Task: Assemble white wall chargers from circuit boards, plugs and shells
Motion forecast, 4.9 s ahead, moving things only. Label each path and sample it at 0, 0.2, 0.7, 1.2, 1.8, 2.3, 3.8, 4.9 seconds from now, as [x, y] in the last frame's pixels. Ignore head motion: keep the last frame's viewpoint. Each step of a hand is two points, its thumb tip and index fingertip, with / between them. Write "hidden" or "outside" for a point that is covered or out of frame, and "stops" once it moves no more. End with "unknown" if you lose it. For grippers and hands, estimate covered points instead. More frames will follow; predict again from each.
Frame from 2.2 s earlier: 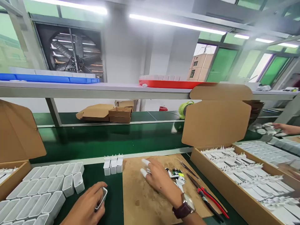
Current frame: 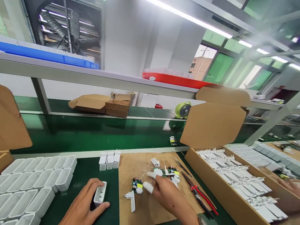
white charger shell: [100, 193] [99, 193] [102, 191] [99, 184] [100, 185] [100, 185] [106, 189] [97, 190]
circuit board with white plug: [135, 189] [127, 181] [126, 179] [113, 179] [111, 182] [110, 182] [100, 189] [99, 179]
circuit board with white plug: [173, 141] [173, 141] [173, 141] [173, 141] [173, 141] [173, 141] [145, 154] [146, 168]
left hand: [105, 199]/[104, 187] [103, 198]/[103, 185] [102, 203]/[104, 173] [98, 190]/[101, 168] [99, 191]/[103, 170] [99, 192]/[102, 170] [102, 193]/[105, 173] [96, 177]/[103, 176]
right hand: [151, 183]/[150, 185] [132, 187]/[132, 179] [133, 184]/[125, 168] [121, 186]/[114, 167] [122, 193]/[112, 175] [119, 191]/[111, 171] [152, 160]/[147, 156] [112, 193]/[98, 187]

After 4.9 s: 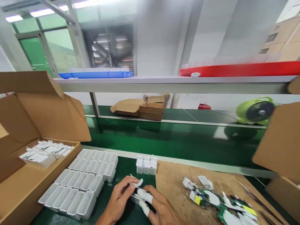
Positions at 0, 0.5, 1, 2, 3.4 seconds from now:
white charger shell: [136, 199] [136, 197] [136, 194] [139, 196] [147, 194]

